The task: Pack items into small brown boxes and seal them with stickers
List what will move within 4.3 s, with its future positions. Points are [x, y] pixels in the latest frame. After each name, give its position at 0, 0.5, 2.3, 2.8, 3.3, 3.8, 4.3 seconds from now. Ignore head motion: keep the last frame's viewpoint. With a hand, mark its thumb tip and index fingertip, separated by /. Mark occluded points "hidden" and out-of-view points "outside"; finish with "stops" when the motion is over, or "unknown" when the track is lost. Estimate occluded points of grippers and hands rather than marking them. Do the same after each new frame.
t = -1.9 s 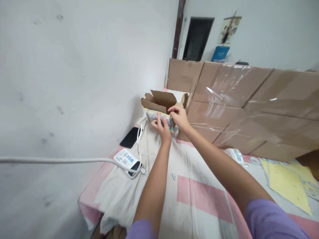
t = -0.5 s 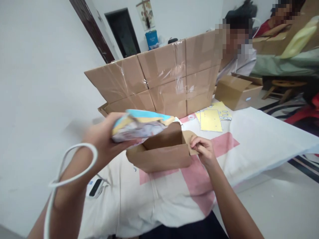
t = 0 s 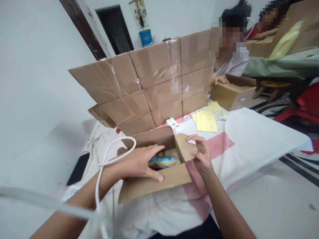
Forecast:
small brown cardboard box: [156, 163] [144, 158] [148, 158] stops
blue and yellow snack packet: [163, 161] [146, 163] hidden hidden hidden hidden hidden
left hand: [162, 180]/[165, 145] [108, 194]/[100, 157] [143, 176]/[141, 159] unknown
right hand: [192, 150]/[191, 140] [175, 171]/[170, 159] [174, 126]/[177, 124] [174, 126]/[176, 125] [174, 120]/[176, 123] [178, 123]/[178, 127] [180, 133]/[183, 135]

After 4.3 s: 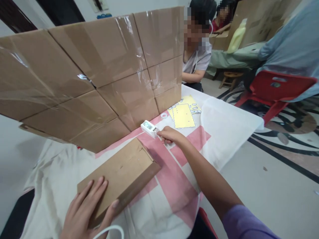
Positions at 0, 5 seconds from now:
right hand: [157, 136]/[160, 138] [159, 132]/[163, 126]

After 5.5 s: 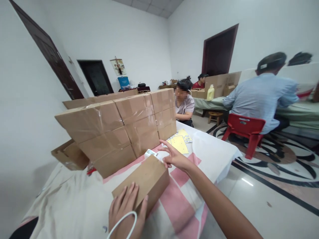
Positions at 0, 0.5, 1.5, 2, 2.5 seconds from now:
small brown cardboard box: [144, 186] [143, 190] [144, 188] [150, 181] [151, 181]
clear sealing sticker: [165, 163] [151, 172] [151, 176] [154, 178] [150, 176]
left hand: [142, 197]/[137, 186] [160, 200]/[149, 184] [158, 202]/[152, 194] [156, 202]/[152, 194] [152, 203]/[152, 191]
right hand: [165, 161]/[159, 143] [150, 173]/[140, 155] [155, 181]/[146, 160] [169, 183]/[151, 183] [161, 184]/[146, 178]

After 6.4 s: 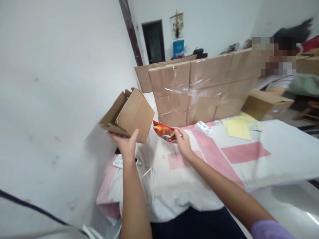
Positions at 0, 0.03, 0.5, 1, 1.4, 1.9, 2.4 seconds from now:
small brown cardboard box: [133, 120] [133, 120] [177, 157] [183, 157] [184, 162] [186, 155] [189, 151]
red snack packet: [164, 131] [171, 134] [207, 147] [219, 113] [176, 152] [179, 165] hidden
right hand: [175, 129]/[170, 128] [183, 131]/[177, 130] [212, 152]/[214, 142] [221, 124]/[217, 114] [188, 148]/[190, 146] [199, 142]/[192, 138] [207, 148]/[207, 130]

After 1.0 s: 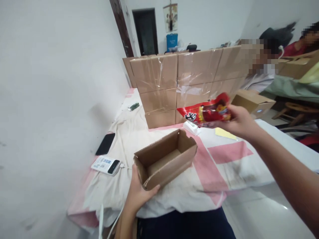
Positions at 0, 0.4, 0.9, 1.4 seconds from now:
small brown cardboard box: [165, 159] [167, 166] [168, 160] [171, 155]
red snack packet: [205, 112] [160, 154] [162, 168] hidden
left hand: [157, 183]/[141, 159] [161, 182]/[148, 158] [160, 181]/[145, 155] [154, 166]/[146, 150]
right hand: [206, 125]/[203, 113] [171, 150]/[172, 149] [180, 145]/[174, 140] [191, 149]/[192, 130]

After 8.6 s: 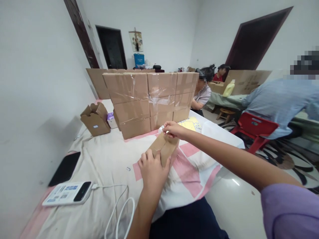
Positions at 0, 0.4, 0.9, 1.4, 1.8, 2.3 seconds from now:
clear sealing sticker: [165, 133] [166, 141] stops
right hand: [164, 134]/[166, 132] [168, 142]/[168, 141] [175, 142]/[176, 140] [177, 142]/[168, 143] [174, 140]/[168, 141] [172, 139]/[166, 140]

